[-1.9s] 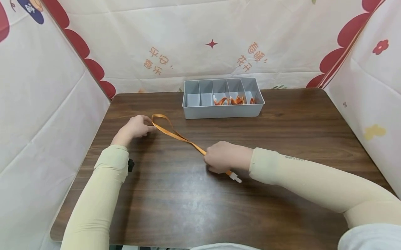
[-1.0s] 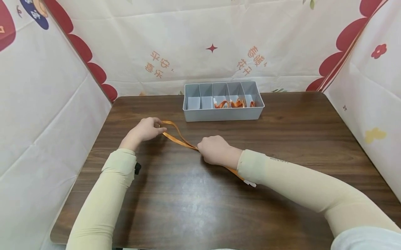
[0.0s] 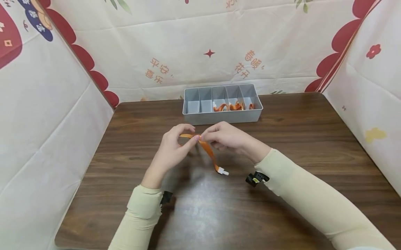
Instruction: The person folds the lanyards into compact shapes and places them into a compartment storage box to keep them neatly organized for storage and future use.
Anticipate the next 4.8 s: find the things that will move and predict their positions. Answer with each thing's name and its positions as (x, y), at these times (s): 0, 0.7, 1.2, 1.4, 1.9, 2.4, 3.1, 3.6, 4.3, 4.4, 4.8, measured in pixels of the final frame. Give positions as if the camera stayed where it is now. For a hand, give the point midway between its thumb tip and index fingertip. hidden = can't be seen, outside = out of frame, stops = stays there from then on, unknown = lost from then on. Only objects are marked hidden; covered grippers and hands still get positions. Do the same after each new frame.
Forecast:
orange lanyard with white clip: (204, 145) (215, 136) (212, 137) (212, 136) (215, 139) (218, 135) (215, 133) (215, 131) (218, 107) stops
left hand: (204, 134) (219, 125) (225, 127) (225, 126) (225, 129) (227, 125) (228, 128) (227, 127) (230, 135) stops
right hand: (207, 141) (220, 122) (220, 123) (220, 122) (220, 121) (218, 119) (220, 116) (217, 111) (220, 83) (220, 80) (214, 81)

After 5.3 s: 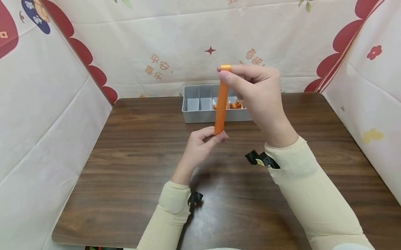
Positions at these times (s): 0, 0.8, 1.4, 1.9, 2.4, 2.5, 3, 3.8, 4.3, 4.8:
left hand: (233, 137) (235, 139) (234, 135) (233, 142) (229, 133) (231, 133) (236, 129) (229, 94) (233, 98) (232, 105)
right hand: (227, 73) (234, 70) (225, 73) (229, 72) (232, 74) (232, 75) (231, 74) (223, 83) stops

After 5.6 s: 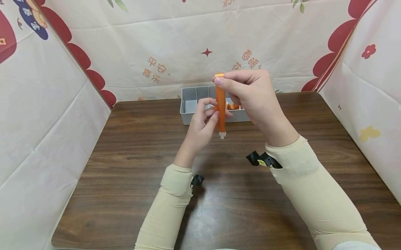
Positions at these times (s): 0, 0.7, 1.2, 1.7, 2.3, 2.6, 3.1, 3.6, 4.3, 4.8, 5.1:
orange lanyard with white clip: (221, 105) (223, 109) (224, 107) (225, 106) (228, 107) (228, 107) (228, 107) (228, 106) (213, 110) (211, 113) (210, 114)
left hand: (226, 109) (235, 108) (234, 114) (236, 116) (239, 119) (240, 122) (236, 120) (240, 124) (222, 97) stops
right hand: (221, 82) (219, 83) (223, 81) (224, 80) (227, 76) (227, 76) (231, 73) (233, 74) (227, 117) (214, 128) (214, 127)

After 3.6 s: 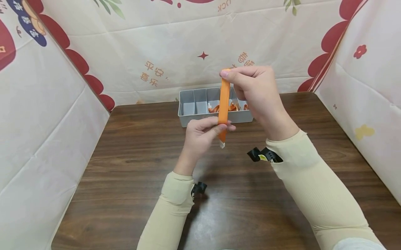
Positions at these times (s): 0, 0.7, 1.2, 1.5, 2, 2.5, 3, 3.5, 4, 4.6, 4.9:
orange lanyard with white clip: (224, 107) (209, 112) (208, 115) (206, 115) (206, 115) (208, 117) (207, 114) (211, 113) stops
left hand: (236, 125) (218, 99) (218, 98) (217, 98) (215, 100) (217, 102) (215, 98) (219, 96) (221, 98) stops
right hand: (228, 76) (223, 118) (211, 129) (211, 128) (212, 126) (212, 126) (213, 127) (218, 124) (220, 124) (223, 120) (221, 123)

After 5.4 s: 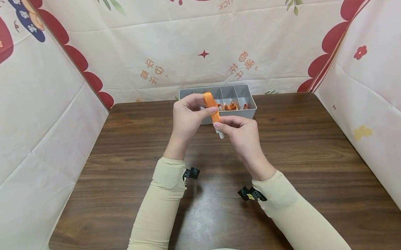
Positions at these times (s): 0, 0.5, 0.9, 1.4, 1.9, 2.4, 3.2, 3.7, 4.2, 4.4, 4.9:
orange lanyard with white clip: (214, 112) (213, 113) (213, 113) (213, 115) (216, 114) (216, 121) (223, 108) (214, 97) (200, 90) (200, 96) (202, 104)
left hand: (220, 104) (214, 105) (214, 105) (216, 104) (221, 111) (220, 119) (217, 115) (195, 106) (190, 103) (190, 101) (190, 100)
right hand: (222, 121) (220, 122) (217, 123) (222, 125) (223, 118) (221, 119) (231, 103) (221, 93) (205, 89) (206, 93) (207, 98)

